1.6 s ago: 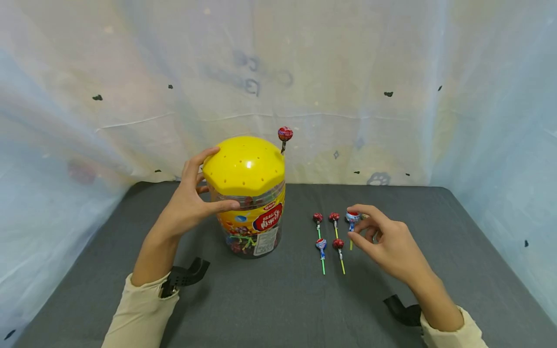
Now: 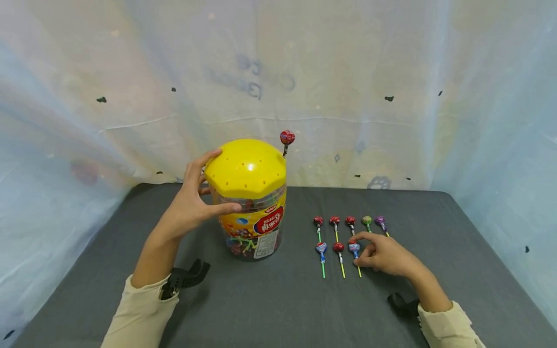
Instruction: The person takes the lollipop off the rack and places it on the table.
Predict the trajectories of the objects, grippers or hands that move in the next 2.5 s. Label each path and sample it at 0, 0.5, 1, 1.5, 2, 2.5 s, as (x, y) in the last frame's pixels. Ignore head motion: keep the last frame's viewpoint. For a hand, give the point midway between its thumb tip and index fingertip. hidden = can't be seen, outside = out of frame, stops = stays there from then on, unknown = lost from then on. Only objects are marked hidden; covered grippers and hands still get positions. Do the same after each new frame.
right hand: (349, 254) (349, 253) (350, 253) (351, 245) (352, 245) (352, 241)

